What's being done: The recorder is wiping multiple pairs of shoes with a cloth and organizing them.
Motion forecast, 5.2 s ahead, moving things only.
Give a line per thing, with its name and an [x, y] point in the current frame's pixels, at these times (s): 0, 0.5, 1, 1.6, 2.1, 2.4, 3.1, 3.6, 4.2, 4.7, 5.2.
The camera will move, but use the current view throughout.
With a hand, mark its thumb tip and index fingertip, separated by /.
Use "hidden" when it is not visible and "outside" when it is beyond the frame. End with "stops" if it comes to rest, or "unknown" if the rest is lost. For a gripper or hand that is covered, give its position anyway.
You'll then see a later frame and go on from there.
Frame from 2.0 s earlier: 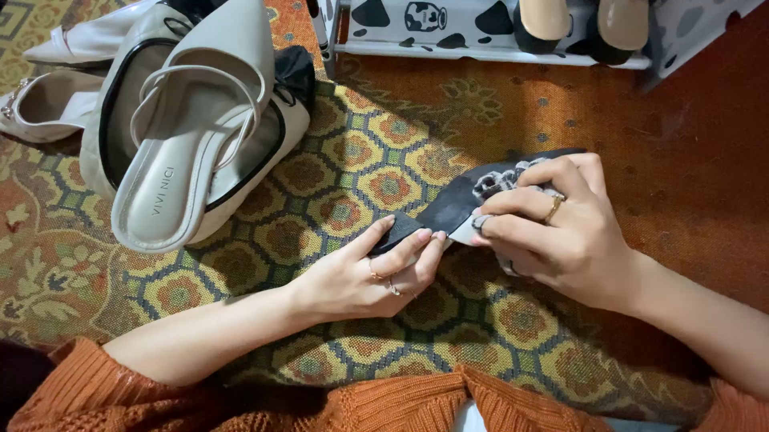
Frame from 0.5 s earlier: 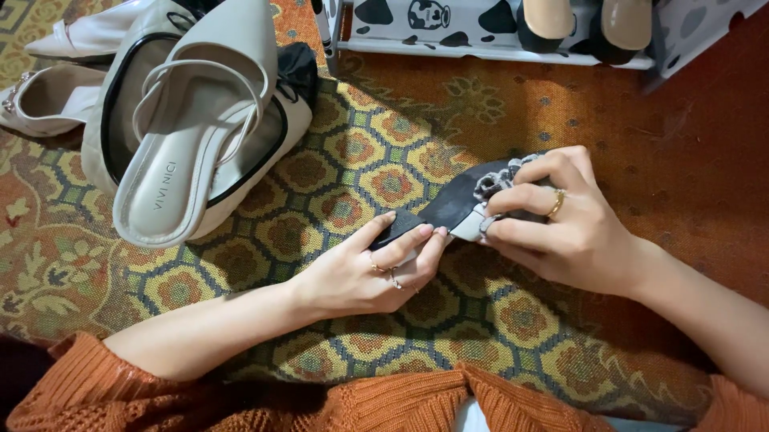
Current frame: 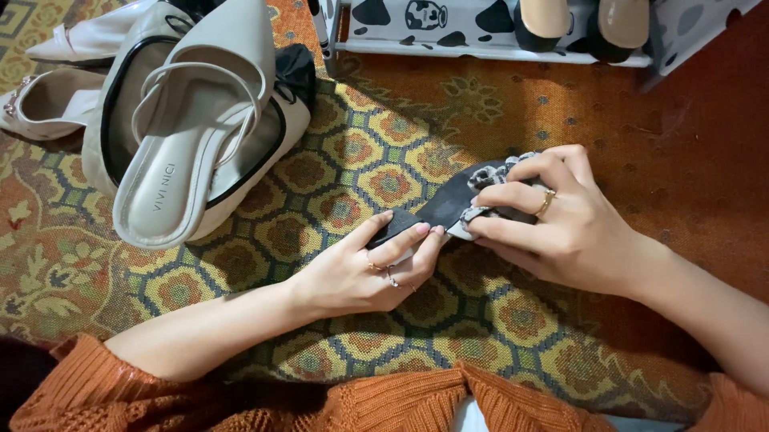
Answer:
light grey pointed mule with thin straps: [460, 205] [464, 205] [464, 207] [471, 188] [462, 158] [462, 143] [442, 141] [438, 146] [447, 174] [445, 174] [451, 175]
grey checked cloth: [501, 188] [505, 190] [530, 207] [576, 143] [559, 130] [549, 129] [524, 128] [527, 129] [546, 146] [520, 155] [548, 111]
left hand: [418, 269]/[432, 242] [419, 271]/[435, 243] [413, 265]/[431, 245] [404, 247]/[432, 224] [390, 213]/[420, 171] [403, 198]/[429, 154] [390, 216]/[406, 163] [386, 226]/[402, 159] [411, 236]/[403, 177] [392, 254]/[403, 157] [404, 273]/[420, 181]
right hand: [486, 242]/[477, 226] [487, 244]/[487, 234] [506, 213]/[505, 190] [573, 114]/[571, 102] [553, 124]/[573, 74] [523, 155]/[552, 80] [515, 153]/[528, 80] [527, 147]/[524, 77] [552, 148]/[537, 87] [510, 206]/[505, 113] [547, 149]/[521, 71]

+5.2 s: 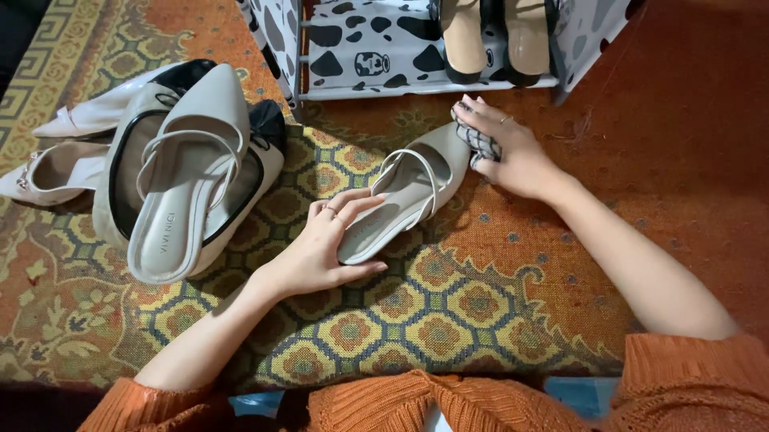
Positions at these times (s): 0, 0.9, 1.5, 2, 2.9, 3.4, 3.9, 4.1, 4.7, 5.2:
grey checked cloth: [478, 137] [462, 161] [477, 128] [455, 189] [487, 128] [446, 176] [475, 127] [478, 133] [455, 176] [466, 135]
right hand: [484, 165]/[453, 110] [479, 190]/[456, 135] [486, 147]/[470, 107] [476, 201]/[453, 178] [496, 149]/[488, 94] [463, 202]/[424, 181] [490, 153]/[468, 114] [493, 160]/[475, 129] [469, 208]/[437, 164] [485, 162]/[465, 107]

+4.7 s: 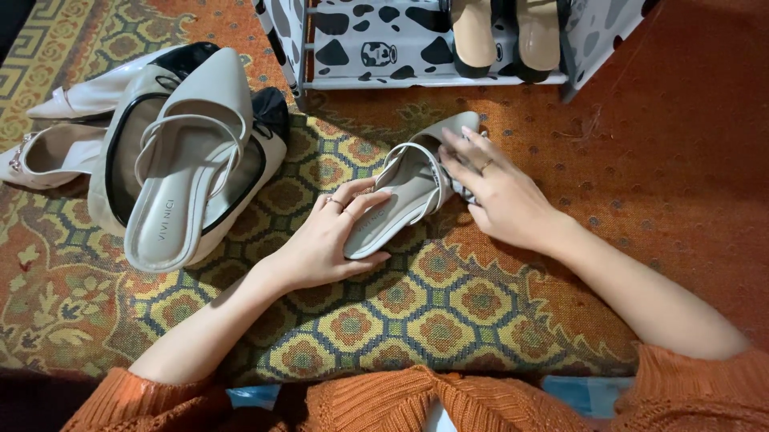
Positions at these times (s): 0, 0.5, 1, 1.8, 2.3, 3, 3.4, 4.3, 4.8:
light grey pointed mule with thin straps: [410, 185] [408, 186] [407, 186] [407, 184] [407, 185] [410, 187] [408, 187] [416, 177] [427, 8]
grey checked cloth: [463, 168] [475, 126] [450, 177] [453, 163] [472, 122] [474, 119] [472, 158] [502, 113] [503, 109]
left hand: [383, 264]/[388, 194] [383, 264]/[391, 195] [383, 265]/[390, 195] [383, 264]/[390, 194] [384, 265]/[391, 195] [384, 265]/[391, 195] [384, 266]/[391, 197] [381, 253]/[386, 199] [431, 83]/[414, 28]
right hand: [477, 202]/[444, 156] [494, 154]/[475, 97] [473, 205]/[454, 170] [472, 191]/[445, 164] [491, 154]/[473, 117] [498, 147]/[473, 108] [490, 181]/[465, 156] [518, 130]/[505, 93] [519, 127]/[504, 90]

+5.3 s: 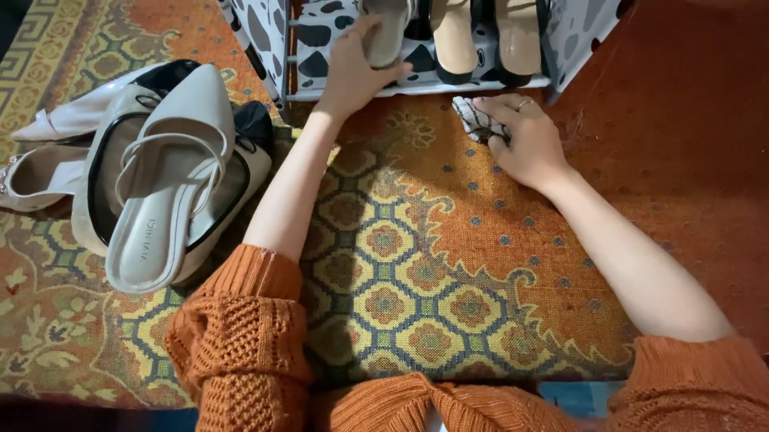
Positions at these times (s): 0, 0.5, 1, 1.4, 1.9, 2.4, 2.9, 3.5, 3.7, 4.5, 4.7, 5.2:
light grey pointed mule with thin straps: [388, 18] [390, 24] [383, 35] stops
grey checked cloth: [478, 120] [476, 122] [473, 121] [471, 123] [469, 126] [468, 126] [463, 118] [435, 148] [445, 144] [456, 162] [456, 162] [427, 224]
light grey pointed mule with thin straps: [169, 175] [169, 175] [169, 175] [169, 175] [184, 186] [334, 208] [396, 229] [394, 227] [399, 232] [400, 233] [399, 234] [410, 226]
left hand: [410, 68]/[382, 16] [422, 96]/[373, 22] [385, 199]/[379, 158] [297, 167]/[296, 116] [187, 182]/[152, 133] [312, 176]/[319, 138] [384, 203]/[384, 176] [382, 203]/[377, 187] [390, 211]/[383, 190] [401, 237]/[395, 197] [406, 231]/[396, 195] [392, 206]/[390, 191]
right hand: [497, 137]/[477, 101] [494, 139]/[474, 103] [493, 140]/[472, 105] [493, 142]/[471, 109] [491, 142]/[470, 109] [490, 144]/[468, 111] [483, 141]/[464, 95] [460, 172]/[426, 152] [470, 167]/[440, 134] [473, 184]/[453, 168] [473, 180]/[451, 166] [437, 266]/[425, 239]

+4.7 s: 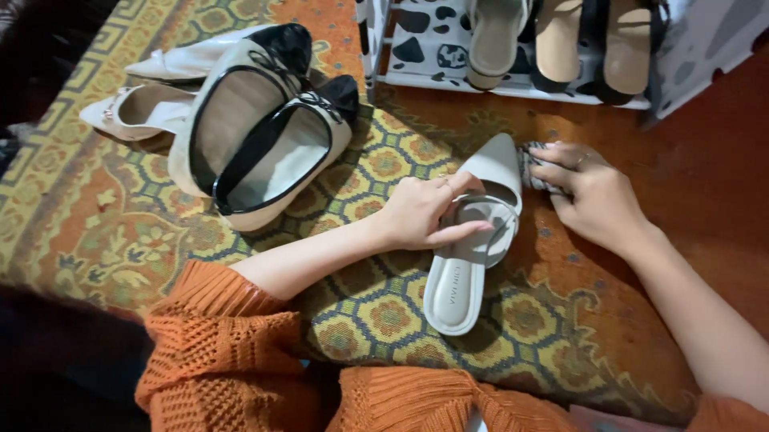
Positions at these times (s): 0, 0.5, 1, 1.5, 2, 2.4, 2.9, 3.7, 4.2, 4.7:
grey checked cloth: [541, 168] [510, 226] [491, 242] [514, 217] [498, 192] [521, 215] [553, 248] hidden hidden [561, 198]
light grey pointed mule with thin straps: [476, 232] [486, 225] [490, 225] [509, 213] [514, 220] stops
left hand: [484, 230]/[478, 192] [471, 202]/[471, 187] [470, 196]/[471, 184] [480, 198]/[489, 172] [477, 190]/[489, 157] [475, 188]/[488, 155] [473, 192]/[489, 156] stops
right hand: [555, 190]/[535, 172] [512, 271]/[506, 241] [512, 278]/[490, 243] [531, 275]/[514, 231] [499, 217]/[483, 197] [501, 219]/[497, 202] [550, 296]/[520, 246] [501, 223]/[499, 207] [510, 242]/[486, 219] [509, 231]/[500, 217]

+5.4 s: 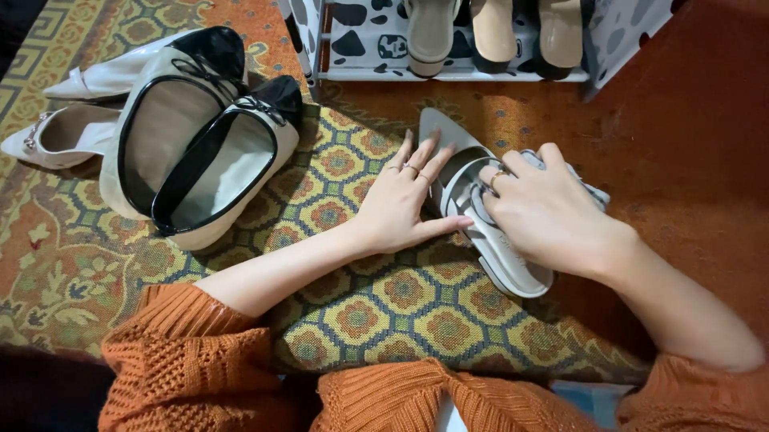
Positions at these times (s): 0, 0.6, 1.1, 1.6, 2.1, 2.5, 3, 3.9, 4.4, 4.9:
grey checked cloth: [547, 180] [513, 218] [530, 189] [531, 191] [532, 217] [576, 178] [567, 178] [538, 226] [530, 226] [595, 189]
light grey pointed mule with thin straps: [481, 204] [477, 203] [463, 205] [474, 209] stops
left hand: [463, 218]/[448, 146] [446, 211]/[446, 137] [435, 201]/[434, 145] [449, 214]/[451, 171] [449, 222]/[460, 206] stops
right hand: [506, 219]/[501, 213] [550, 227]/[490, 220] [562, 186]/[524, 170] [564, 187]/[527, 162] [560, 210]/[514, 201] [542, 207]/[505, 194] [538, 206]/[488, 192] [579, 217]/[510, 203] [544, 219]/[514, 213] [526, 215]/[506, 209]

